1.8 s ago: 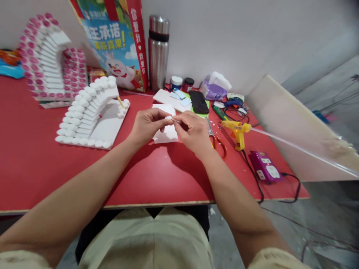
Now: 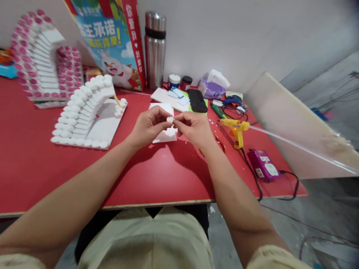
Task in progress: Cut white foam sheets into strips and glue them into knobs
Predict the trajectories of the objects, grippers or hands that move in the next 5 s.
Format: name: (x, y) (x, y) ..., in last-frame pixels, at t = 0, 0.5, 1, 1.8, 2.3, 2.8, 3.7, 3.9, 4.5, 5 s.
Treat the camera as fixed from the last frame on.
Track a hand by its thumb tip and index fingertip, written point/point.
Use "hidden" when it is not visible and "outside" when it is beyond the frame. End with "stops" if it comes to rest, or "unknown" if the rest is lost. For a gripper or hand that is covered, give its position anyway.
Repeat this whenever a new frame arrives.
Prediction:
right hand: (172, 121)/(172, 126) (173, 119)/(170, 127) (172, 120)/(172, 128) (174, 111)/(170, 117) (169, 121)/(171, 116) (170, 118)/(174, 119) (173, 119)/(174, 123) (171, 120)/(172, 123) (170, 122)/(173, 121) (170, 121)/(171, 117)

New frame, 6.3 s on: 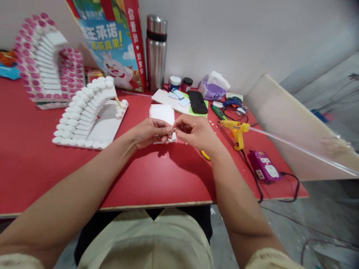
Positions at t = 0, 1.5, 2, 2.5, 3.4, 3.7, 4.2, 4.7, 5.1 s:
left hand: (176, 131)/(172, 133) (176, 125)/(176, 123) (176, 128)/(179, 112) (173, 131)/(178, 116) (174, 130)/(177, 115) (171, 130)/(179, 116) (173, 128)/(176, 114) (175, 125)/(172, 124) (176, 125)/(174, 124)
right hand: (177, 131)/(176, 131) (175, 121)/(180, 124) (178, 107)/(179, 122) (171, 126)/(177, 127) (178, 110)/(175, 122) (170, 126)/(174, 127) (173, 123)/(178, 125) (172, 125)/(173, 128) (174, 122)/(177, 127)

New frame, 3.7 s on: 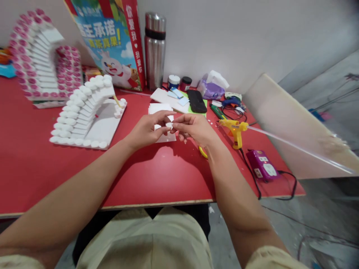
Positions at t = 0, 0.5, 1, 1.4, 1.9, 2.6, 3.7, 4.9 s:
left hand: (170, 129)/(178, 115) (172, 127)/(175, 113) (174, 124)/(171, 123) (175, 124)/(173, 123) (176, 121)/(173, 121) (176, 126)/(170, 125) (175, 125)/(171, 123) (167, 121)/(169, 120)
right hand: (169, 125)/(173, 126) (172, 122)/(177, 124) (171, 124)/(172, 127) (173, 121)/(176, 126) (172, 119)/(176, 124) (171, 122)/(172, 126) (173, 121)/(171, 125) (236, 144)/(242, 146)

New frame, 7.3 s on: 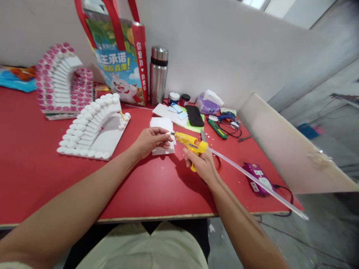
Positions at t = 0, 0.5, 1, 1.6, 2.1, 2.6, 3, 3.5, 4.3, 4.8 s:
yellow hot glue gun: (192, 146) (192, 146) (193, 145) (194, 144) (230, 140) (227, 142) stops
right hand: (184, 148)/(187, 162) (184, 148)/(189, 165) (185, 148)/(189, 164) (185, 146)/(189, 161) (219, 141)/(219, 144) (224, 152)/(230, 148) (184, 142)/(184, 137) (177, 139)/(177, 137) (178, 138)/(178, 137) (178, 141)/(173, 138)

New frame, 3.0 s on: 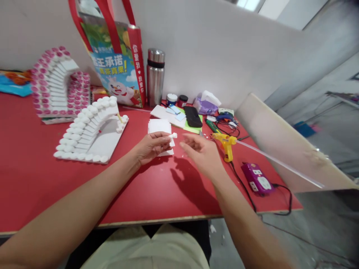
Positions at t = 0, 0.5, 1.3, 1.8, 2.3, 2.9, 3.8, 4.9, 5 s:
small rolled white foam strip: (174, 135) (174, 139) (174, 140) (173, 140) (172, 142) (168, 136) (172, 144) (170, 137) (171, 138)
left hand: (173, 139)/(170, 136) (175, 140)/(172, 140) (175, 141)/(172, 141) (175, 139)/(171, 141) (175, 139)/(169, 140) (172, 137)/(167, 135) (180, 148)/(173, 145) (173, 138)/(172, 137) (174, 138)/(172, 138)
right hand: (183, 144)/(183, 138) (175, 140)/(175, 138) (177, 139)/(176, 138) (177, 142)/(172, 139) (174, 148)/(168, 138) (171, 150)/(166, 132) (182, 147)/(171, 144) (174, 148)/(168, 133) (172, 149)/(167, 134)

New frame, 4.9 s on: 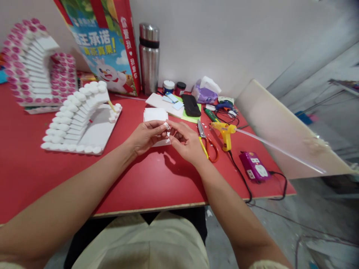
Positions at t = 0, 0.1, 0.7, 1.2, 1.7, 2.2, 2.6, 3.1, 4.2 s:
right hand: (170, 137)/(164, 122) (169, 138)/(163, 123) (176, 127)/(176, 121) (174, 127)/(174, 130) (174, 126)/(176, 131) (177, 128)/(177, 129) (177, 127)/(176, 128) (175, 128)/(180, 131) (171, 131)/(172, 132)

